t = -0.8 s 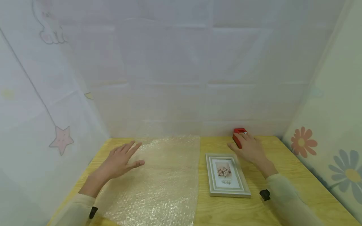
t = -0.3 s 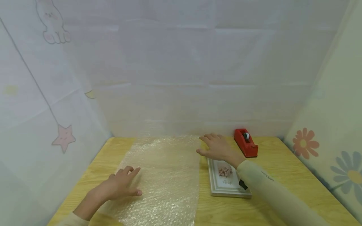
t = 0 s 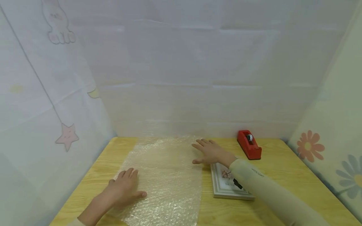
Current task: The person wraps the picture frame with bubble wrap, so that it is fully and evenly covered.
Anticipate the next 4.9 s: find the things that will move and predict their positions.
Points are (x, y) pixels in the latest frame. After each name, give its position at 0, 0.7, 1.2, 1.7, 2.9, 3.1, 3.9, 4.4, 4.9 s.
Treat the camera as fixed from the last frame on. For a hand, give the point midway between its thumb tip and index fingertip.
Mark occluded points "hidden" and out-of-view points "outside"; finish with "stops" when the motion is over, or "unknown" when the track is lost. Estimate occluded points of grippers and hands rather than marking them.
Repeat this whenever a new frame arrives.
clear bubble wrap sheet: (162, 180) (164, 179) (169, 180) (175, 181) (181, 186) stops
left hand: (137, 182) (137, 189) (140, 190) (146, 189) (150, 191) (148, 190) (148, 171) (168, 168) (192, 168)
right hand: (188, 153) (189, 158) (196, 160) (205, 165) (214, 175) (215, 177) (216, 168) (229, 160) (247, 163)

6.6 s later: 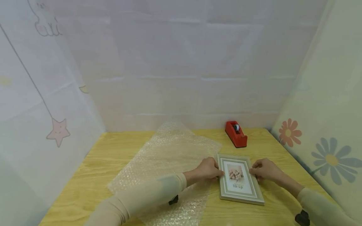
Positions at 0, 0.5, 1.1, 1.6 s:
white picture frame: (238, 178) (239, 177) (243, 168) (242, 153)
left hand: (216, 177) (215, 175) (219, 164) (219, 150)
right hand: (246, 172) (246, 170) (251, 161) (253, 148)

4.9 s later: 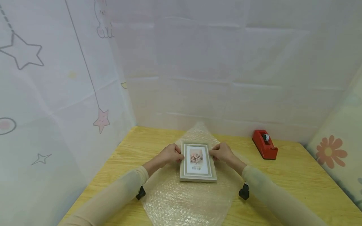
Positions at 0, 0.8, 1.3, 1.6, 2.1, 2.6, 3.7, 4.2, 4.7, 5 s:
left hand: (177, 157) (175, 161) (177, 160) (179, 158) (181, 156) (182, 156) (180, 152) (167, 150) (166, 150) (175, 154)
right hand: (206, 154) (205, 157) (206, 156) (207, 154) (209, 151) (209, 151) (210, 152) (225, 150) (244, 154) (247, 160)

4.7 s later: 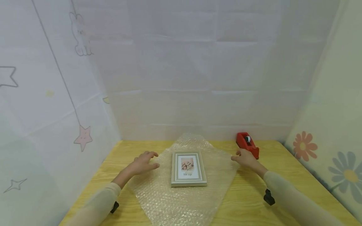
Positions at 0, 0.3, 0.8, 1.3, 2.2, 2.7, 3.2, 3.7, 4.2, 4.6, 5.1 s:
clear bubble wrap sheet: (185, 178) (185, 178) (186, 177) (184, 177) (180, 176) stops
left hand: (153, 160) (163, 163) (169, 170) (169, 171) unknown
right hand: (229, 157) (232, 161) (227, 158) (222, 154) (205, 148) (196, 147) (184, 152) (181, 159) (180, 162) (180, 165) (178, 167)

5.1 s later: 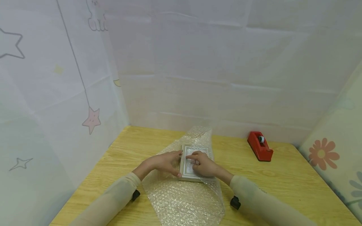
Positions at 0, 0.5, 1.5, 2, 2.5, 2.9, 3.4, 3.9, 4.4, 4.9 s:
left hand: (177, 162) (177, 163) (178, 164) (178, 164) (170, 157) (160, 151) (156, 151) (153, 151) (150, 152) (162, 145)

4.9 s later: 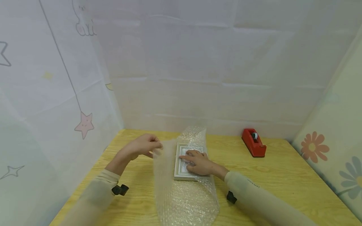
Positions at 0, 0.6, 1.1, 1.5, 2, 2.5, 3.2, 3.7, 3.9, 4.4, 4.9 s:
clear bubble wrap sheet: (186, 173) (189, 173) (191, 173) (193, 173) stops
left hand: (156, 146) (168, 146) (175, 148) (184, 153) (187, 160) (194, 163) (198, 175) (202, 182) (202, 182) (200, 180) (190, 183)
right hand: (179, 161) (180, 160) (189, 154) (190, 155) (195, 146) (191, 147) (191, 151) (191, 159) stops

